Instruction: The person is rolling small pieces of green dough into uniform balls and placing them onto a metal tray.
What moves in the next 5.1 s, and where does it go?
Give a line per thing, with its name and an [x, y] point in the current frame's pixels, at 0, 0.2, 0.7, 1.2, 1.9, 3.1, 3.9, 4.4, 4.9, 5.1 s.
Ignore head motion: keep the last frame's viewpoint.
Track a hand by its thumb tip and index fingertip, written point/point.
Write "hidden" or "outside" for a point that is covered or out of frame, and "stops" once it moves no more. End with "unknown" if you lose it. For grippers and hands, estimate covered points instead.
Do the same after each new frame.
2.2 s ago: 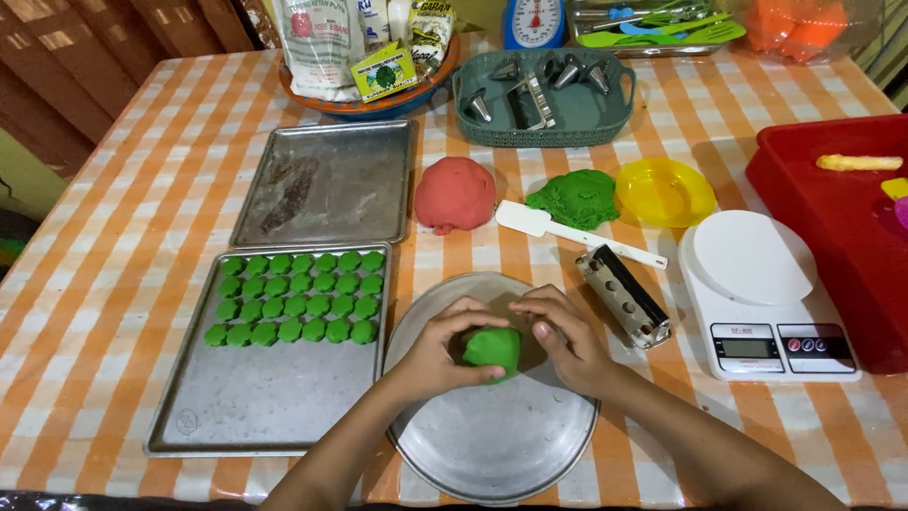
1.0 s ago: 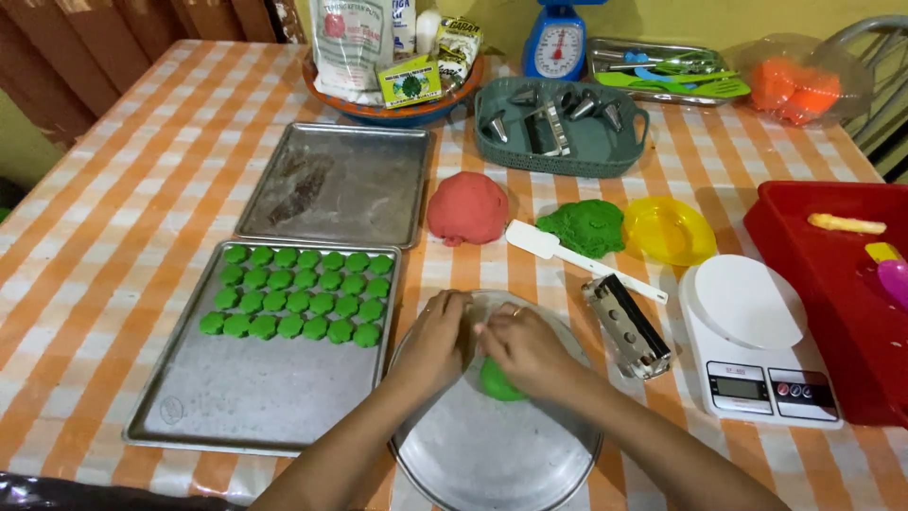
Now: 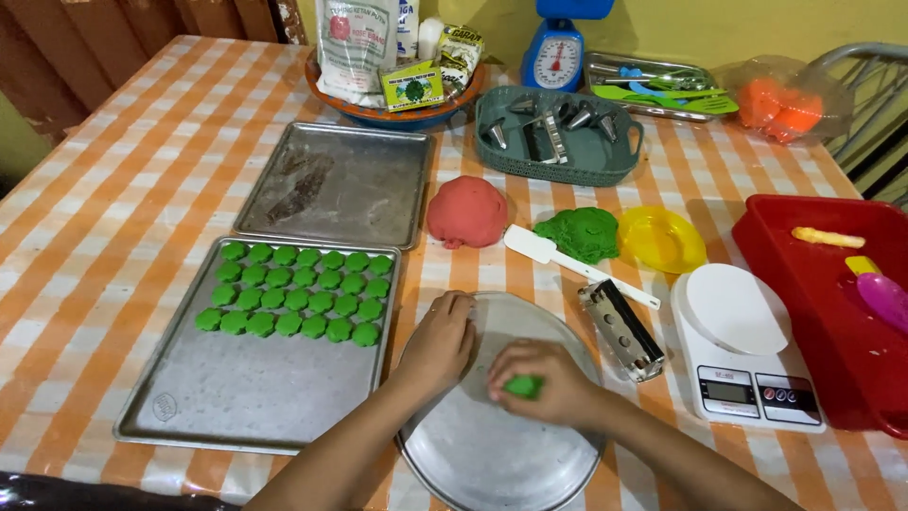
green dough ball: [522, 386] [490, 375] [527, 372] hidden hidden [517, 431] [512, 387] [500, 385] [490, 383] [531, 414]
left hand: [468, 325]/[476, 308] [467, 344]/[475, 307] [462, 332]/[476, 308] [459, 331]/[473, 309] [466, 324]/[472, 310] [468, 326]/[473, 311] [466, 332]/[472, 310] [466, 328]/[472, 308] [466, 336]/[472, 314] [466, 326]/[472, 309]
right hand: [487, 400]/[491, 396] [464, 381]/[473, 379] [502, 392]/[500, 355] [478, 395]/[468, 384] [487, 440]/[466, 420] [480, 439]/[489, 435] [484, 402]/[490, 365] [460, 433]/[474, 432] [461, 386]/[464, 364] [498, 415]/[485, 414]

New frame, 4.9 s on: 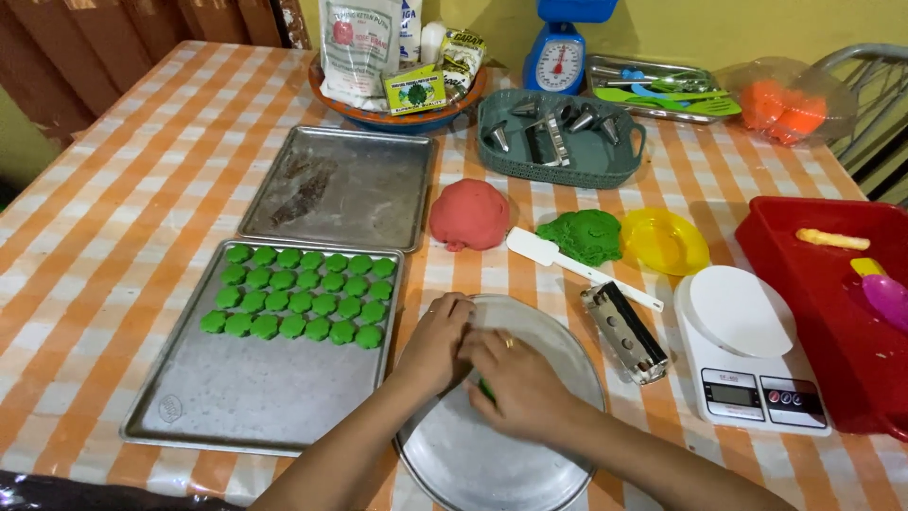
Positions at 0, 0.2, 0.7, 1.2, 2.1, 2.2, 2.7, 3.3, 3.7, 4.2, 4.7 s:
green dough ball: [494, 386] [535, 417] [508, 420] [494, 376] [518, 401] [521, 404] [519, 409] [517, 415] [496, 404] [506, 391] [496, 401]
right hand: [465, 389]/[468, 367] [503, 418]/[489, 418] [488, 424]/[467, 380] [466, 386]/[469, 370] [474, 428]/[477, 426] [490, 404]/[486, 409] [477, 440]/[480, 432] [481, 430]/[478, 421] [477, 421]/[472, 382] [491, 410]/[478, 364] [468, 414]/[477, 391]

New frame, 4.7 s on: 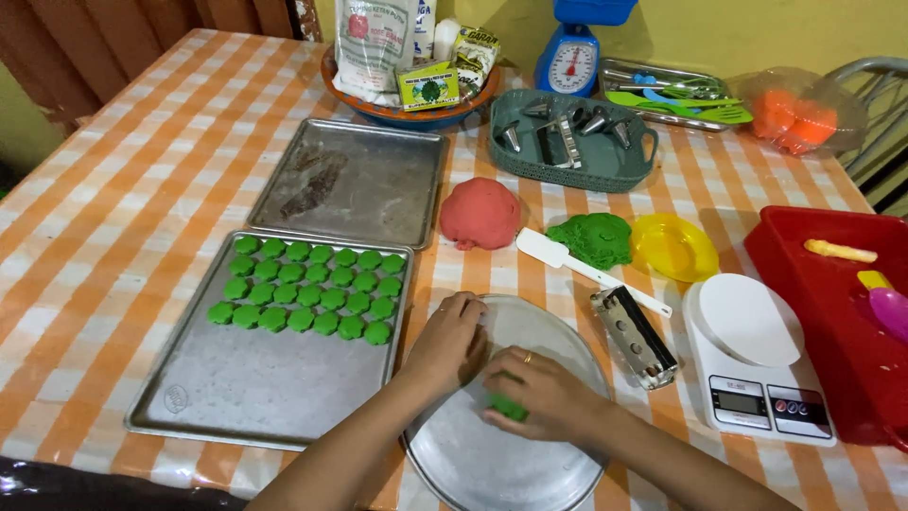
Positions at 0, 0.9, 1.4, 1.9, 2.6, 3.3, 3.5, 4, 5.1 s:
green dough ball: [508, 402] [507, 372] [525, 380] [533, 381] [511, 380] [520, 386] [523, 387] [506, 366] [486, 379]
left hand: [485, 333]/[486, 311] [478, 346]/[494, 321] [477, 348]/[493, 314] [491, 335]/[495, 317] [475, 340]/[486, 311] [473, 323]/[478, 306] [477, 321]/[481, 306] [462, 345]/[479, 312] [461, 340]/[480, 309]
right hand: [479, 413]/[488, 391] [491, 374]/[490, 355] [513, 368]/[521, 361] [530, 358]/[510, 362] [496, 356]/[501, 369] [485, 396]/[478, 380] [501, 414]/[501, 373] [479, 365]/[483, 362] [465, 380]/[473, 365]

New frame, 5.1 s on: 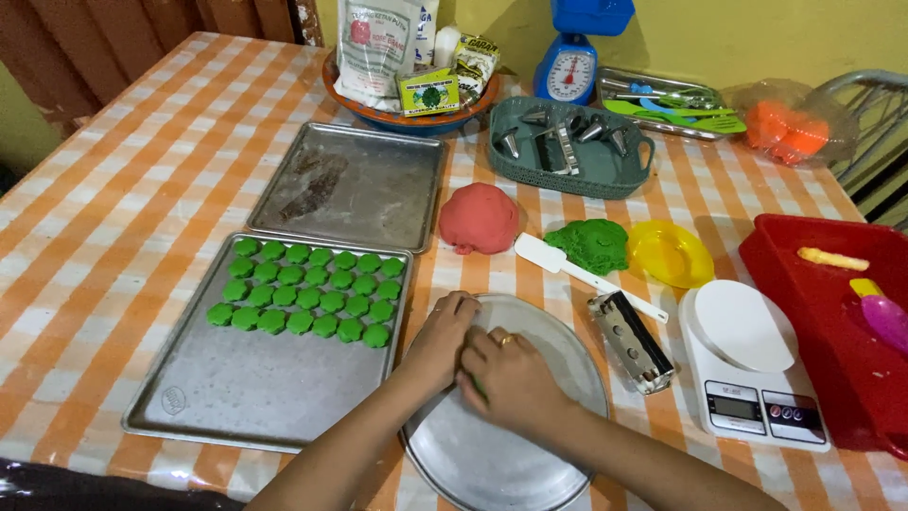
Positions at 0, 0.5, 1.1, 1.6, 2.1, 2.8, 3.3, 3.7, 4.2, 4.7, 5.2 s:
green dough ball: [485, 383] [485, 383] [522, 356] [522, 367] [521, 376] [496, 367] [496, 397] [485, 385] [528, 385] [490, 404] [523, 346]
left hand: [461, 344]/[480, 314] [457, 342]/[479, 313] [475, 348]/[482, 312] [464, 333]/[481, 316] [466, 348]/[481, 314] [465, 344]/[481, 315] [470, 343]/[482, 319] [471, 340]/[483, 317] [462, 332]/[482, 317] [463, 351]/[482, 312] [498, 337]/[507, 315]
right hand: [465, 384]/[472, 369] [466, 379]/[469, 378] [509, 388]/[514, 332] [507, 382]/[497, 340] [499, 380]/[498, 352] [470, 380]/[490, 350] [472, 384]/[479, 371] [470, 377]/[476, 364] [502, 394]/[507, 362] [461, 403]/[473, 401] [503, 381]/[505, 317]

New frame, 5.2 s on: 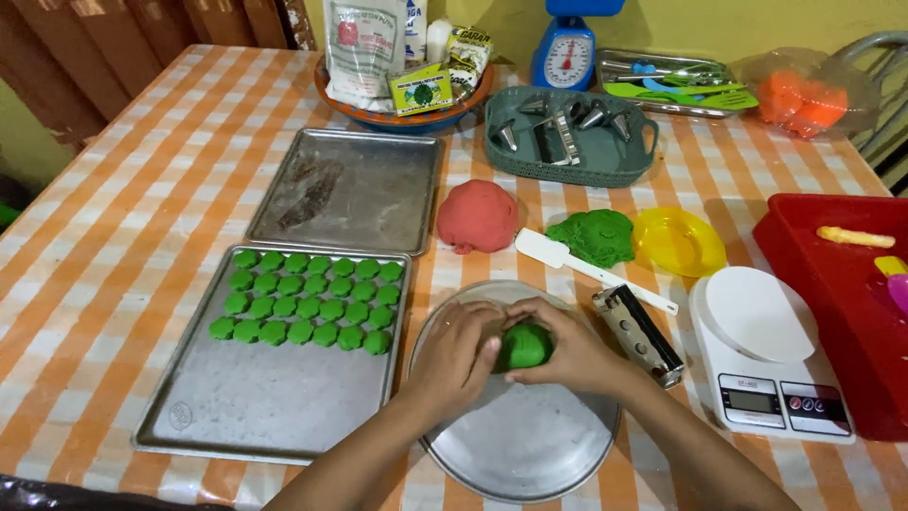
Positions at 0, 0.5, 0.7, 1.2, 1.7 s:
green dough ball: [522, 348] [530, 379] [534, 383] [526, 372] [520, 382]
left hand: [495, 340]/[504, 317] [534, 417]/[541, 345] [532, 405]/[542, 358] [531, 406]/[525, 340] [518, 400]/[498, 346]
right hand: [504, 384]/[504, 318] [550, 343]/[539, 333] [544, 356]/[521, 343] [532, 380]/[526, 347] [514, 392]/[502, 347]

